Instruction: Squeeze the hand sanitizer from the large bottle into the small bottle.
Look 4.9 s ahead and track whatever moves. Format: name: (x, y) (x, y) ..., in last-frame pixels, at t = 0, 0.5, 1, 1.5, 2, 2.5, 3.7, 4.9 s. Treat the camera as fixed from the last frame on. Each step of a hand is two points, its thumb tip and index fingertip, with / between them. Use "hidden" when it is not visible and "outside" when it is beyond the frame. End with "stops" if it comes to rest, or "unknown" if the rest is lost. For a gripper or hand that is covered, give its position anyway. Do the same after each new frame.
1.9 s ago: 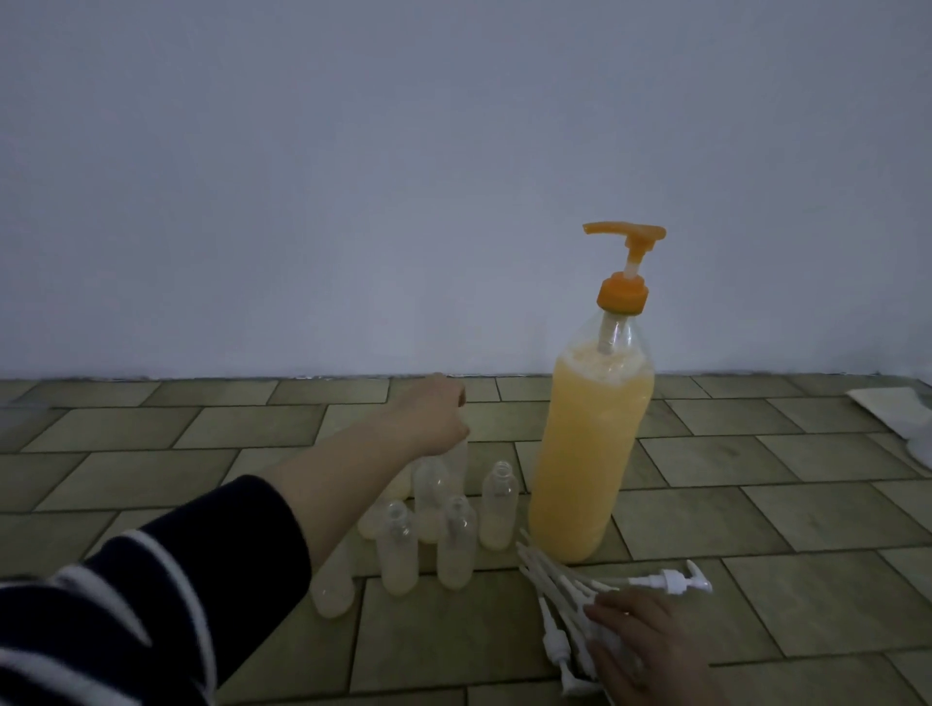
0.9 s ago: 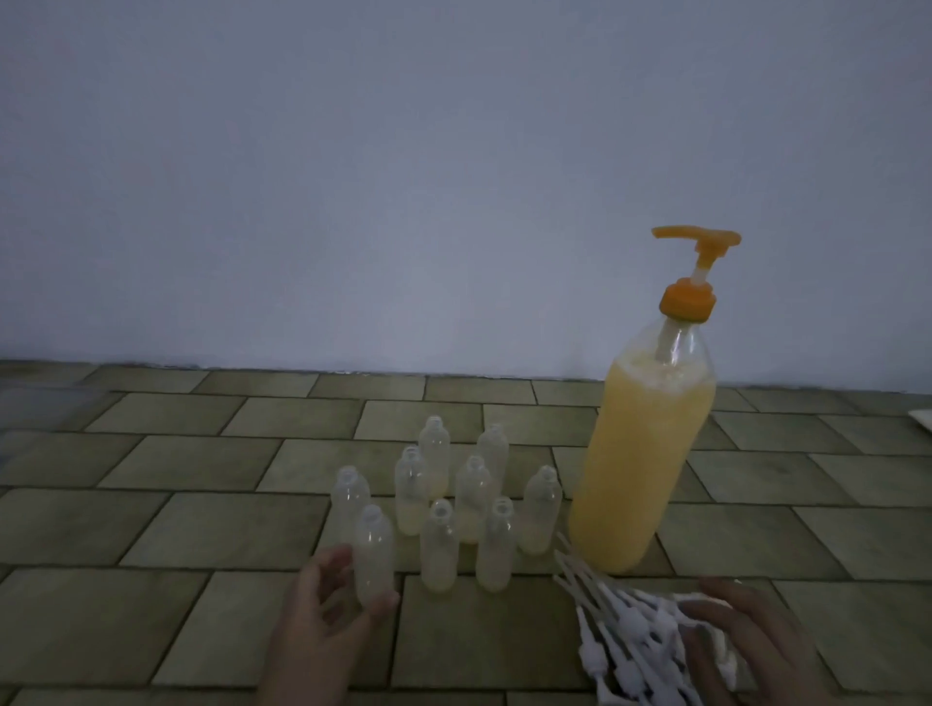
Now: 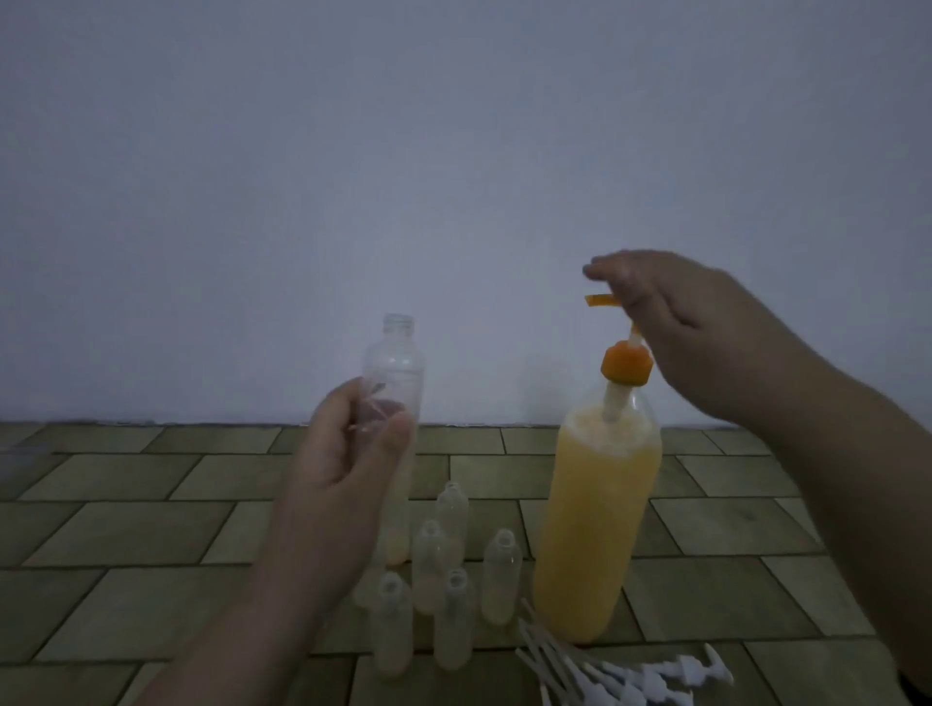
small clear plastic bottle: (390, 387) (555, 358) (553, 343) (551, 351) (550, 350) (546, 350) (543, 356) (549, 367)
left hand: (413, 413)/(409, 403) (570, 371)/(550, 326) (566, 365)/(550, 304) (566, 371)/(551, 310) (558, 373)/(547, 307) (555, 374)/(543, 304) (558, 377)/(538, 312) (564, 386)/(547, 325)
right hand: (614, 268)/(585, 281) (626, 330)/(613, 269) (631, 285)/(589, 260) (630, 297)/(593, 263) (628, 292)/(583, 282) (619, 291)/(582, 268) (613, 295)/(577, 311) (608, 309)/(583, 338)

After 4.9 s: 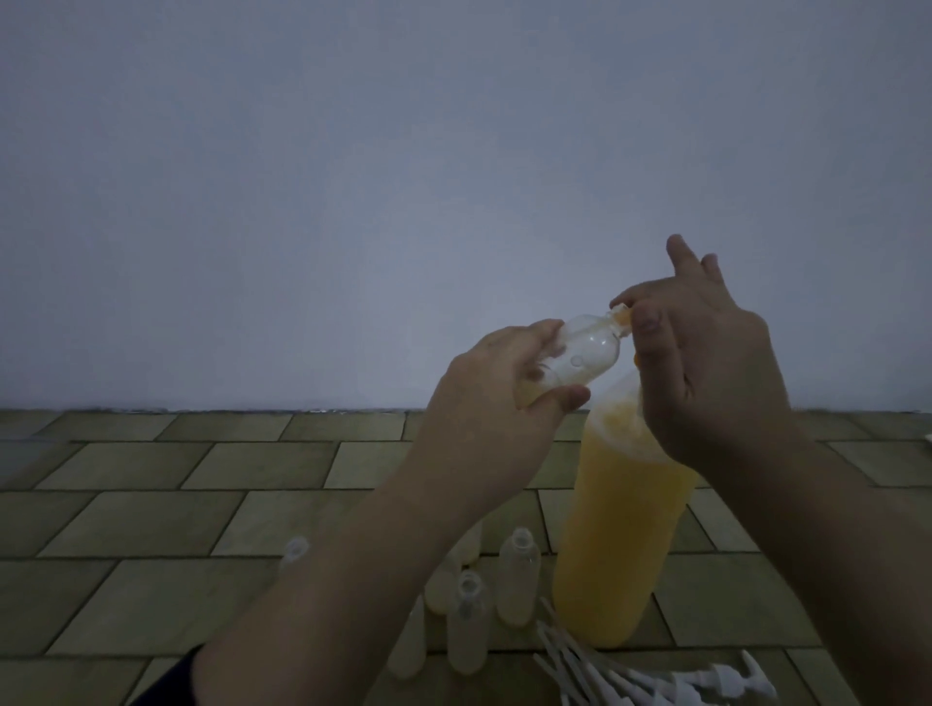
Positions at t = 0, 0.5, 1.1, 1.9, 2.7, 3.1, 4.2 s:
small clear plastic bottle: (571, 357) (573, 360) (574, 341) (443, 447) outside (337, 705) (337, 705)
small clear plastic bottle: (294, 555) (294, 555) (294, 555) (294, 555) (294, 555) (290, 606) (560, 330)
left hand: (589, 379)/(568, 308) (590, 378)/(571, 313) (590, 365)/(574, 299) (501, 418)/(472, 367) (330, 666)/(289, 606) (316, 621)/(311, 559) (583, 354)/(563, 282)
right hand: (645, 288)/(610, 322) (637, 296)/(610, 303) (658, 275)/(622, 242) (655, 290)/(636, 243) (663, 304)/(652, 243) (668, 304)/(654, 237) (676, 300)/(650, 233)

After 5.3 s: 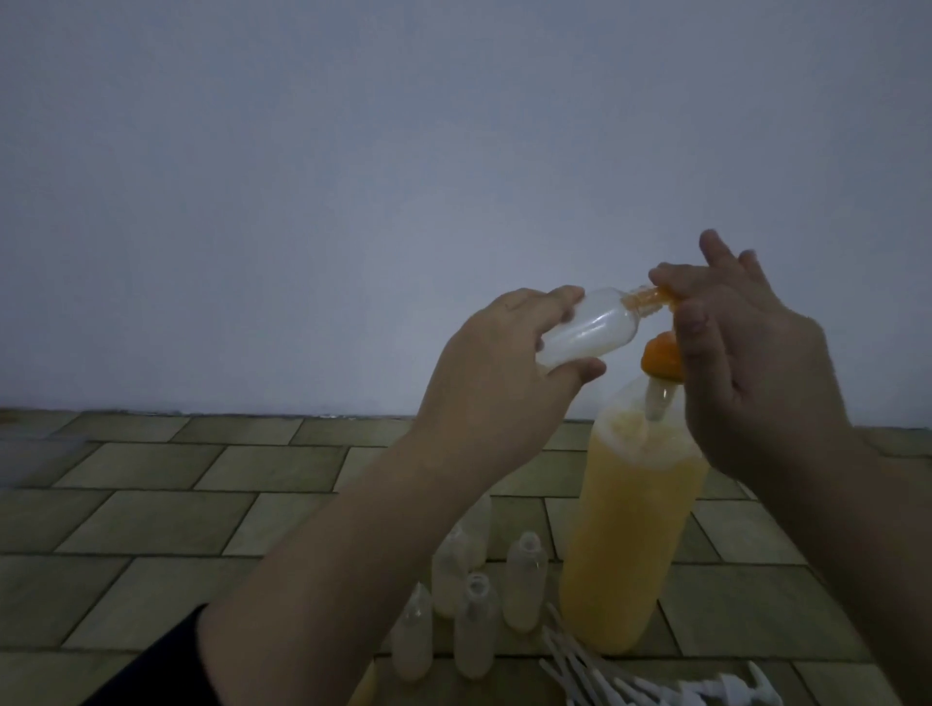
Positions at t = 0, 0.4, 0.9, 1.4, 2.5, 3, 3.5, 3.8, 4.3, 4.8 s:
small clear plastic bottle: (587, 329) (587, 326) (600, 331) (589, 344) (583, 356) (586, 350) (588, 348) (584, 366) (304, 473) (313, 616)
left hand: (606, 354)/(585, 276) (606, 353)/(587, 279) (615, 361)/(594, 282) (607, 367)/(587, 290) (604, 372)/(579, 299) (610, 364)/(584, 287) (607, 356)/(584, 283) (602, 371)/(581, 304) (355, 444)/(343, 395) (326, 629)/(330, 579)
right hand: (688, 292)/(655, 270) (687, 294)/(656, 266) (700, 303)/(667, 275) (686, 314)/(657, 292) (676, 303)/(644, 288) (700, 299)/(653, 282) (701, 293)/(655, 285) (689, 314)/(654, 296) (687, 293)/(654, 273) (697, 296)/(661, 269)

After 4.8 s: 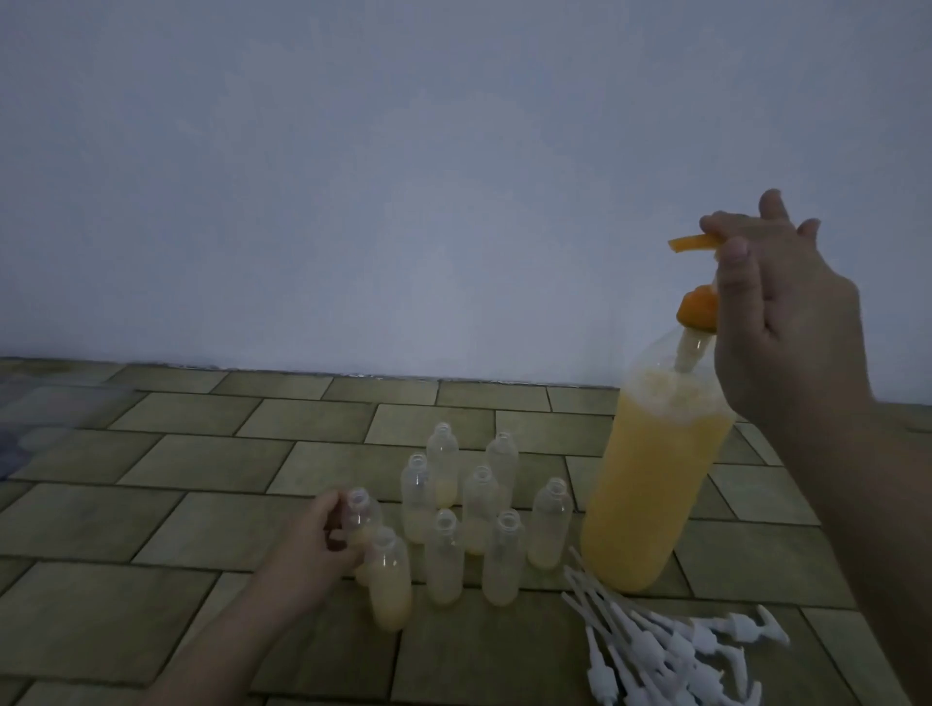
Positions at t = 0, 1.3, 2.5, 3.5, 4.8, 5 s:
small clear plastic bottle: (418, 498) (408, 366) (628, 276) (637, 271) (629, 285) (638, 285)
left hand: (367, 556)/(371, 512) (439, 345)/(424, 330) (652, 293)/(628, 232) (664, 291)/(640, 220) (660, 302)/(632, 234) (665, 305)/(638, 234)
right hand: (743, 242)/(705, 221) (740, 239)/(704, 220) (725, 243)/(699, 214) (736, 245)/(702, 222) (712, 257)/(689, 234) (721, 262)/(697, 238)

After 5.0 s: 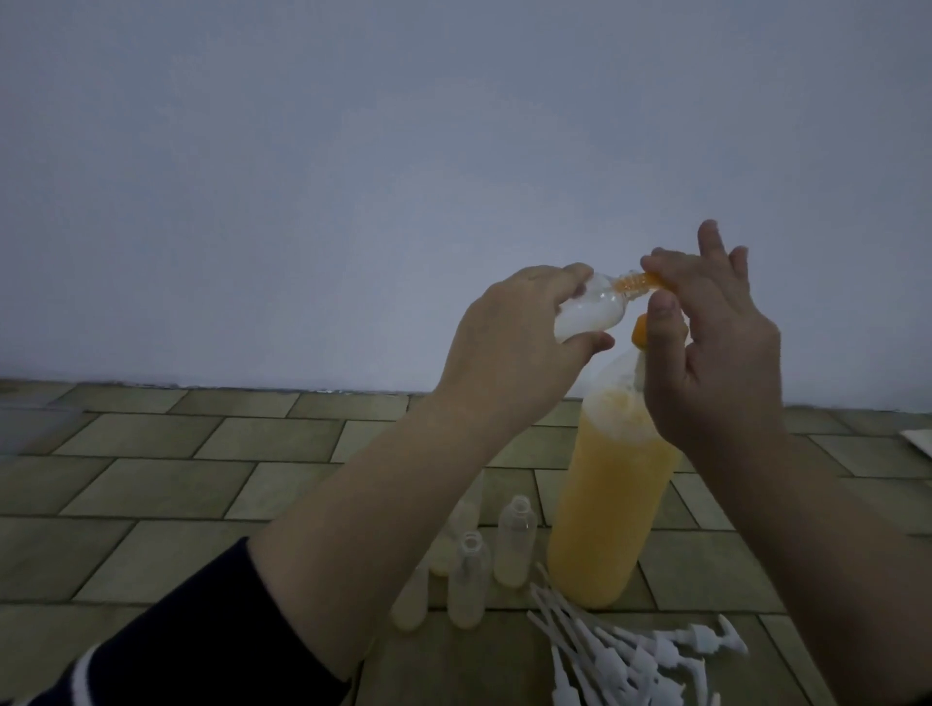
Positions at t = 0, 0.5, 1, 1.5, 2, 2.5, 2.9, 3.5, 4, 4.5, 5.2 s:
small clear plastic bottle: (588, 309) (581, 315) (589, 321) (584, 317) (585, 309) (431, 385) (370, 479) (367, 524) hidden hidden (381, 563)
small clear plastic bottle: (409, 595) (409, 595) (409, 595) (409, 595) (409, 595) (409, 595) (409, 595) (409, 595) (406, 589) (404, 563) (569, 318)
left hand: (615, 328)/(589, 258) (610, 332)/(586, 260) (623, 340)/(597, 268) (613, 339)/(595, 278) (612, 334)/(594, 266) (459, 381)/(437, 334) (392, 485)/(378, 453) (369, 538)/(393, 481) (419, 589)/(422, 511) (414, 553)/(416, 502) (579, 328)/(563, 307)
right hand: (664, 287)/(646, 262) (648, 296)/(638, 275) (681, 302)/(645, 277) (668, 297)/(638, 283) (659, 302)/(646, 277) (661, 275)/(650, 246) (672, 272)/(654, 243) stops

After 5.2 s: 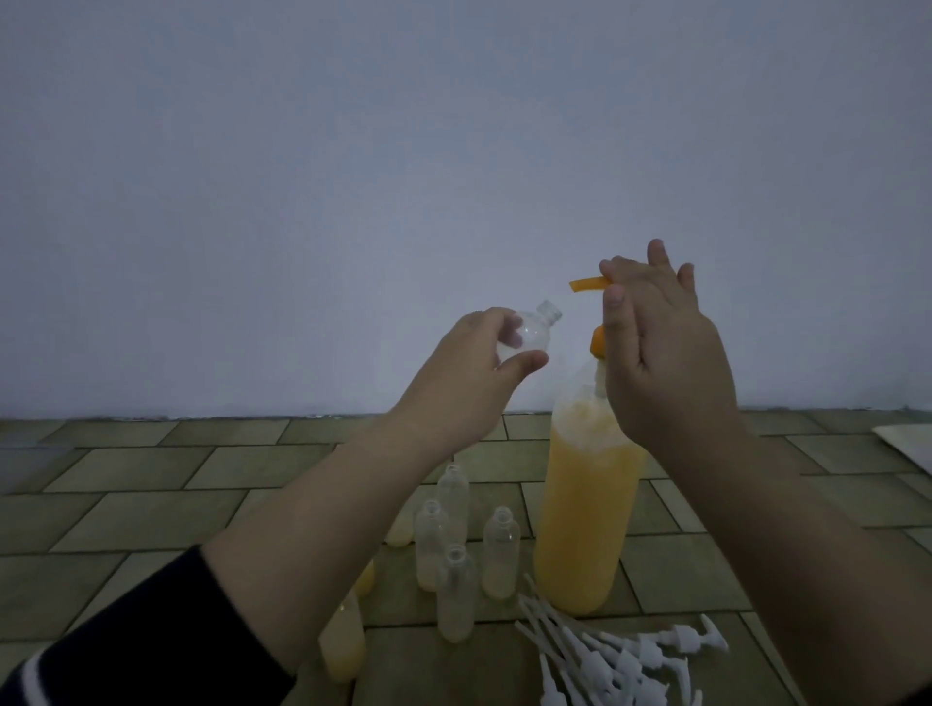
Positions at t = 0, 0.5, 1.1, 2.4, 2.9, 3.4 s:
small clear plastic bottle: (524, 335) (540, 316) (539, 320) (553, 318) (549, 325) (555, 327)
left hand: (541, 343)/(527, 324) (571, 323)/(541, 271) (570, 328)/(545, 278) (579, 322)/(559, 274) (576, 328)/(557, 276) (581, 331)/(563, 284)
right hand: (615, 287)/(603, 261) (615, 289)/(603, 263) (606, 299)/(588, 286) (627, 298)/(601, 282) (616, 305)/(595, 287) (624, 310)/(598, 293)

